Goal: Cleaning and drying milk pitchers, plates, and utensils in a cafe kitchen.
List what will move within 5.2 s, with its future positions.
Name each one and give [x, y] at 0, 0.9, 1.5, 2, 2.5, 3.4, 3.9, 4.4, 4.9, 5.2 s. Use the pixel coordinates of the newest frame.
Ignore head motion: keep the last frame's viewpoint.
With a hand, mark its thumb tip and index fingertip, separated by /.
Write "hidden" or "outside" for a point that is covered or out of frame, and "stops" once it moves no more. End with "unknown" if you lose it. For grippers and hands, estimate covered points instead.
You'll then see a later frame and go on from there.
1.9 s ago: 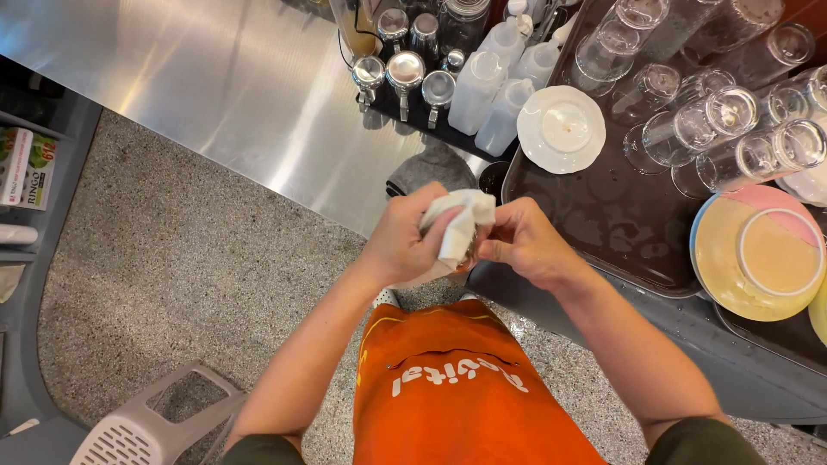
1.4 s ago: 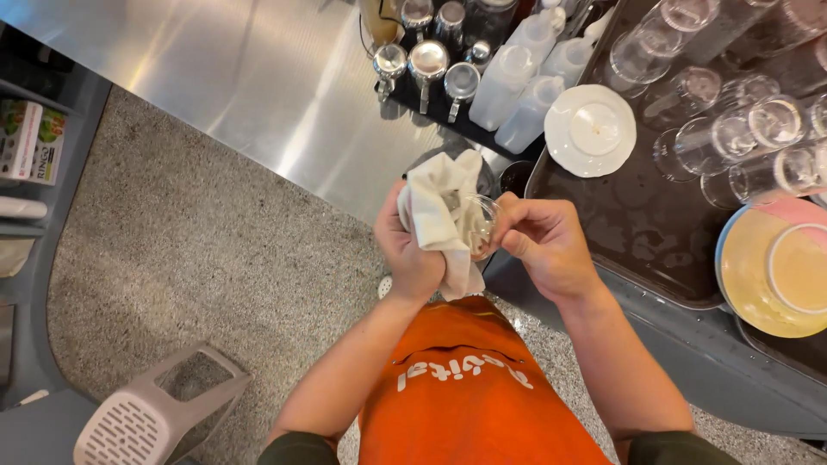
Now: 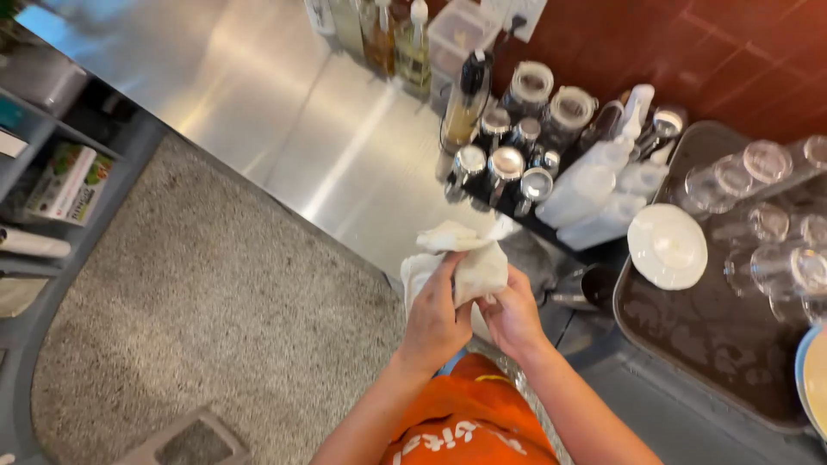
white drying cloth: [455, 265] [328, 35] outside outside outside [402, 274] [512, 327] [526, 255] [600, 242] [783, 392]
small clear glass pitcher: hidden [398, 52] outside outside outside hidden hidden hidden hidden hidden
white scalloped saucer: [667, 247] [667, 247] [667, 247] [667, 247] [667, 247] [667, 247] [667, 247] [666, 241] [744, 299] [710, 432]
left hand: [470, 293]/[460, 249] [346, 77]/[314, 55] outside outside outside [419, 260]/[427, 244] [498, 294]/[507, 298] [526, 235]/[531, 234] [595, 228]/[604, 227] [715, 413]/[782, 406]
right hand: [487, 275]/[476, 260] [383, 72]/[430, 20] outside outside outside [432, 267]/[454, 258] [563, 317]/[577, 303] [620, 252]/[657, 236] [748, 330]/[773, 323] [729, 455]/[744, 445]

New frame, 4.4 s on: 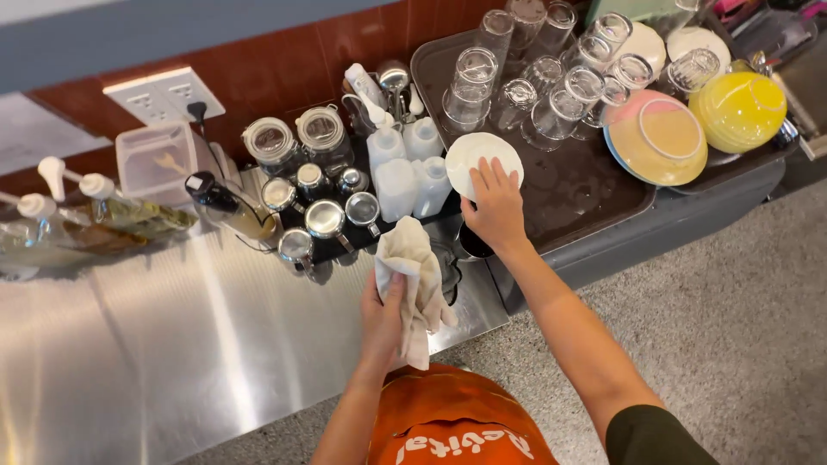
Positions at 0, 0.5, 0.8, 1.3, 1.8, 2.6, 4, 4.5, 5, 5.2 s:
white drying cloth: [413, 284] [448, 230] [639, 231] outside outside outside outside outside outside outside
white scalloped saucer: [482, 164] [560, 163] [628, 271] [796, 435] outside outside outside outside outside outside
left hand: [397, 274]/[400, 261] [434, 228]/[438, 213] [624, 287]/[647, 242] outside outside outside outside outside outside outside
right hand: [465, 199]/[474, 167] [581, 181]/[588, 162] [649, 274]/[649, 256] [811, 457]/[819, 440] outside outside outside outside outside outside

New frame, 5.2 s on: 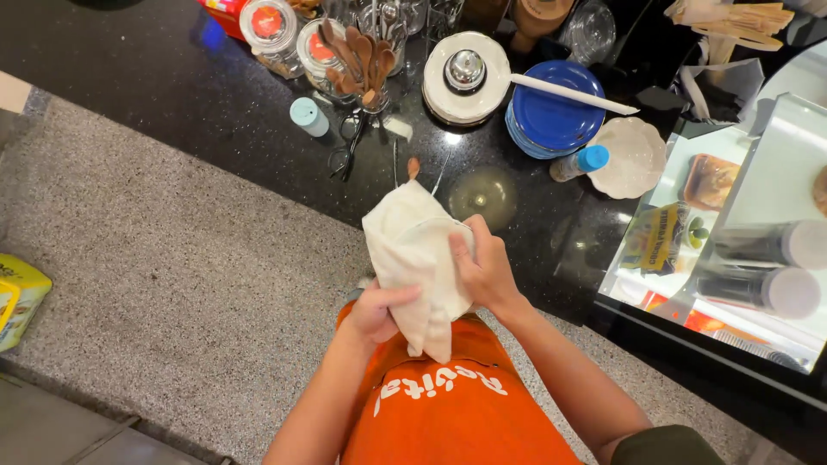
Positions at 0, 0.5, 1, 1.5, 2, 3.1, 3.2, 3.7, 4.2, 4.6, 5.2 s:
white drying cloth: [413, 262] [413, 214] [314, 210] [372, 221] [379, 215] [426, 161] [426, 161] [358, 227] [395, 248] [397, 247] [307, 338]
white scalloped saucer: [442, 258] [451, 216] [504, 199] [427, 152] [415, 139] [462, 80] [464, 78] [464, 75] [464, 75] [464, 75] hidden
chrome service bell: [464, 71] [464, 71] [464, 71] [464, 71] [457, 69] [492, 161] [490, 168] [473, 179] stops
metal tongs: [419, 168] [419, 168] [419, 168] [419, 168] [419, 168] [419, 168] [419, 168] [419, 168] [419, 168] [414, 174] [332, 260]
left hand: [411, 278]/[424, 253] [430, 208]/[431, 194] [311, 178]/[324, 192] [397, 176]/[402, 189] [391, 164]/[399, 176] [438, 106]/[435, 129] [444, 104]/[437, 120] [377, 176]/[368, 188] [413, 212]/[400, 215] [408, 214]/[398, 214] [315, 303]/[316, 299]
right hand: [456, 232]/[461, 237] [473, 190]/[475, 200] [541, 190]/[531, 193] [473, 142]/[466, 158] [459, 55]/[462, 51] [501, 152]/[503, 151] [501, 161]/[503, 160] [480, 172]/[482, 171] [473, 181]/[476, 178] [465, 204]/[470, 195] [335, 323]/[338, 300]

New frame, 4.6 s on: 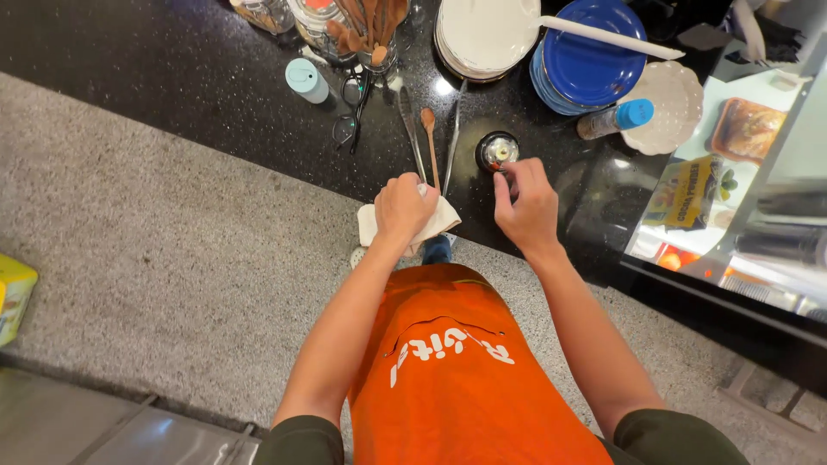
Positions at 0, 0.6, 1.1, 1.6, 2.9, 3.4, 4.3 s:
white drying cloth: [420, 225] [357, 323] [378, 309] [387, 273] [401, 253] [402, 249] [409, 255]
metal tongs: [432, 142] [278, 264] [310, 265] [389, 216] hidden hidden hidden
left hand: [431, 189]/[419, 189] [342, 292]/[342, 286] [360, 287]/[358, 277] [382, 263]/[384, 251] [399, 246]/[403, 239] [399, 241]/[402, 236] [404, 238]/[405, 227]
right hand: [498, 177]/[504, 167] [363, 308]/[362, 284] [386, 285]/[377, 269] [415, 231]/[414, 213] [442, 122]/[443, 123] [443, 118]/[442, 120] [404, 262]/[399, 257]

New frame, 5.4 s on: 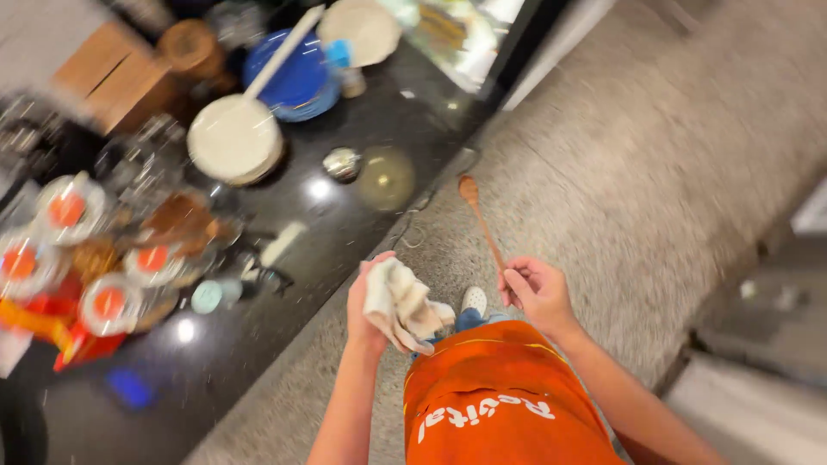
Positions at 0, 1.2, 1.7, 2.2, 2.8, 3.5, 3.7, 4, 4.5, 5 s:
white drying cloth: [404, 305] [722, 417] outside outside outside stops
long wooden spoon: [485, 226] outside outside outside outside outside outside outside outside outside
left hand: [378, 263]/[391, 256] outside outside outside outside outside outside outside outside outside
right hand: [508, 274]/[502, 275] outside outside outside outside outside outside outside outside outside

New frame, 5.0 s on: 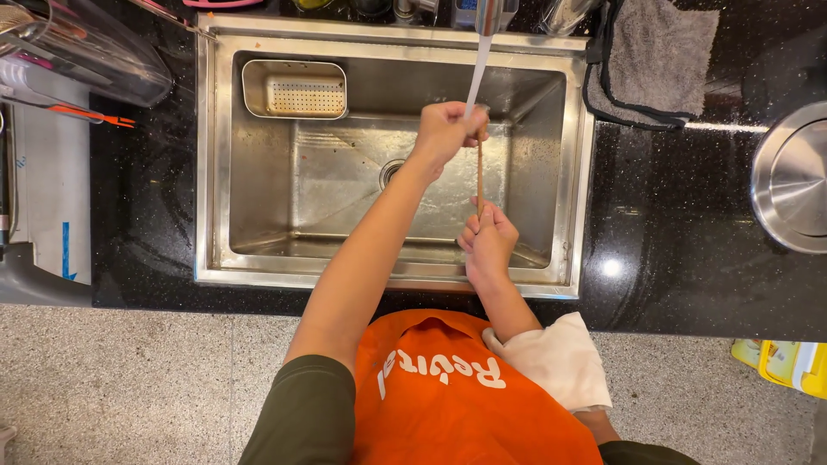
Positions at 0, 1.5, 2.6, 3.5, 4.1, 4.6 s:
long wooden spoon: [479, 171] [484, 186] [416, 228] [430, 201] [467, 231] [470, 255]
blue scouring sponge: hidden hidden [380, 195] [416, 184] [439, 241] [422, 106]
right hand: [486, 206]/[470, 201] [480, 231]/[470, 222] [439, 251]/[433, 243] [443, 238]/[431, 235] [491, 221]/[470, 226] [508, 220]/[494, 211]

